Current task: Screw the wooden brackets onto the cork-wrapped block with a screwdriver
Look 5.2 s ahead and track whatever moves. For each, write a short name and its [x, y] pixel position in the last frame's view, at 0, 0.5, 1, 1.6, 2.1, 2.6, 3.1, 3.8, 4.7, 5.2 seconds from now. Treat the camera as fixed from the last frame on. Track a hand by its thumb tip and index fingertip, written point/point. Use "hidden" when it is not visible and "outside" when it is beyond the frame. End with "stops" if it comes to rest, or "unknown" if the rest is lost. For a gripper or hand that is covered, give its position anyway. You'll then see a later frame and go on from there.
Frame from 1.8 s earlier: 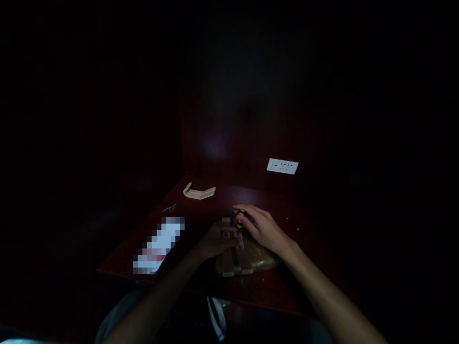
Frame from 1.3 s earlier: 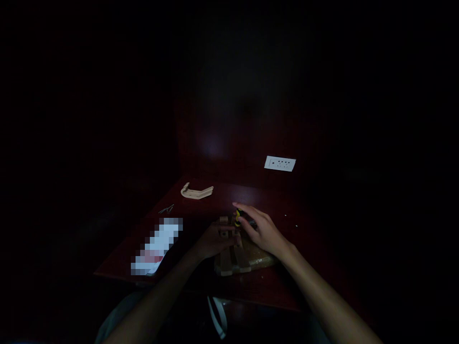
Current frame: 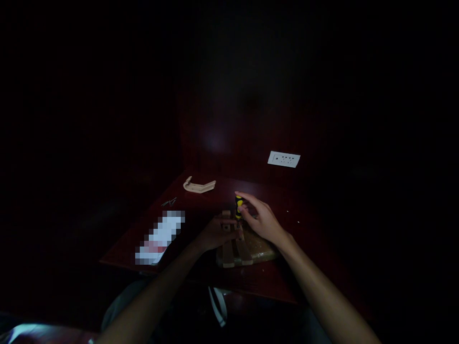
right hand: [243, 209]/[236, 194] [242, 210]/[237, 195] [241, 209]/[237, 197] [241, 210]/[238, 196] [244, 209]/[240, 196] [242, 206]/[235, 201] [239, 208]/[240, 207] [241, 212]/[242, 210] [241, 211]/[235, 209] [239, 211]/[234, 207]

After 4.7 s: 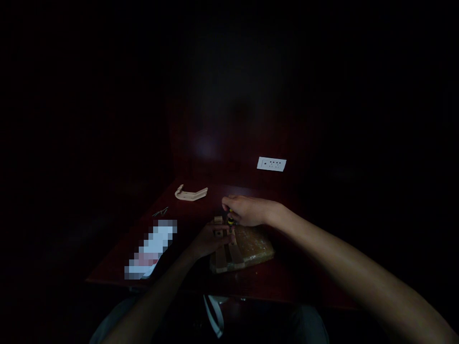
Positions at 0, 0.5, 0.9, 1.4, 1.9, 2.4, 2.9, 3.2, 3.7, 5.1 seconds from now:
right hand: [232, 216]/[226, 214] [229, 216]/[225, 213] [229, 216]/[227, 213] [226, 213]/[221, 210] [232, 211]/[218, 204] [230, 212]/[221, 208] [233, 212]/[219, 202] [232, 211]/[222, 208] stops

